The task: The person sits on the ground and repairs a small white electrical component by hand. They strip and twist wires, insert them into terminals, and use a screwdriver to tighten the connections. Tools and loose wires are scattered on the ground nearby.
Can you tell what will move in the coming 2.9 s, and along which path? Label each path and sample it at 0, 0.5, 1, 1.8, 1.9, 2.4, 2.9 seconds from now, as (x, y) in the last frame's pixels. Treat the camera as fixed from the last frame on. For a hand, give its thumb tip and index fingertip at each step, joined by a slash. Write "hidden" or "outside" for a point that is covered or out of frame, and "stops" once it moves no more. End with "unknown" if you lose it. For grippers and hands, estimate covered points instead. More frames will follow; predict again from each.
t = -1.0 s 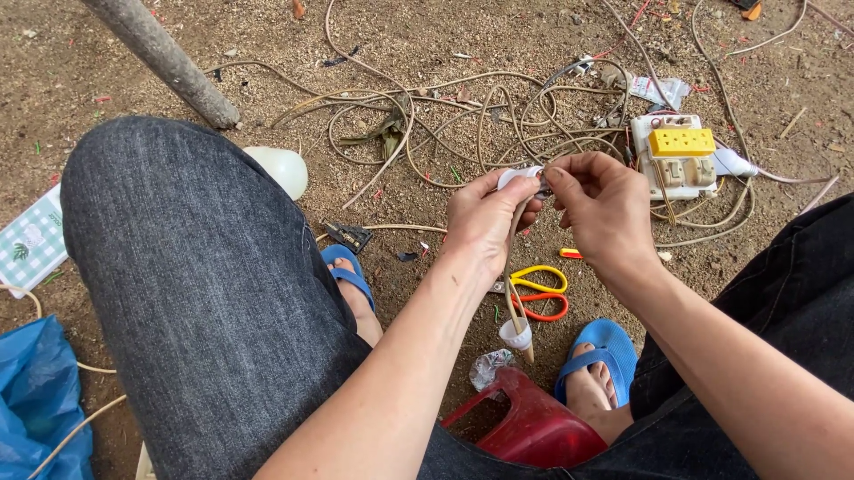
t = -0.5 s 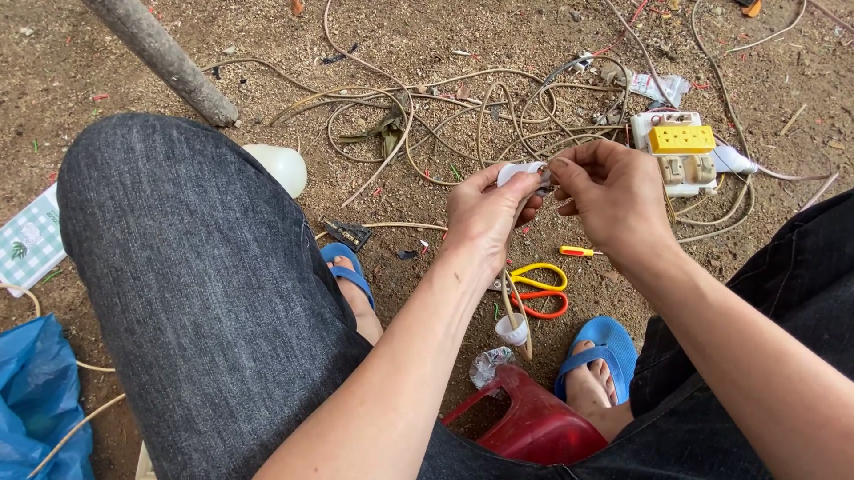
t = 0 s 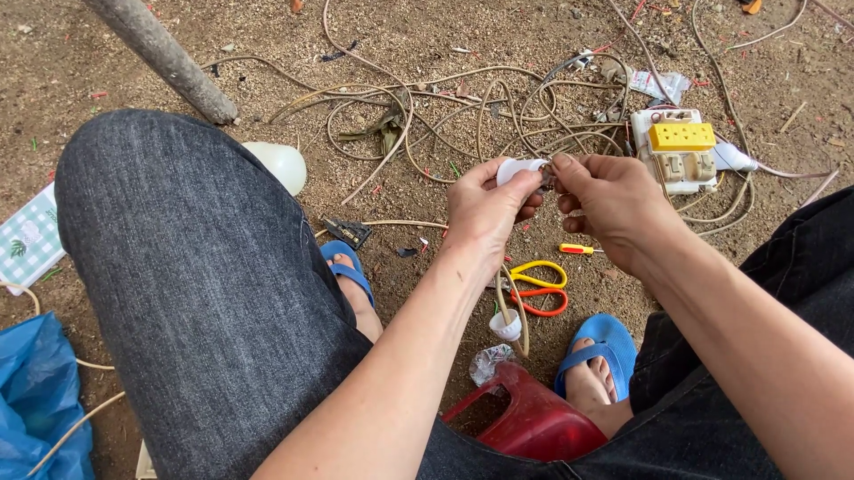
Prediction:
beige electrical cable: (500, 285) (495, 286) (487, 293) (488, 302) (489, 304) (488, 311) (494, 301)
left hand: (540, 173)/(512, 162) (541, 177)/(510, 162) (538, 184)/(505, 162) (534, 189)/(506, 168) (532, 189)/(504, 167) (538, 192)/(508, 166) (539, 188)/(513, 161)
right hand: (553, 154)/(550, 180) (552, 159)/(555, 182) (548, 164)/(555, 185) (554, 174)/(549, 200) (553, 172)/(550, 200) (551, 172)/(549, 201) (550, 163)/(543, 192)

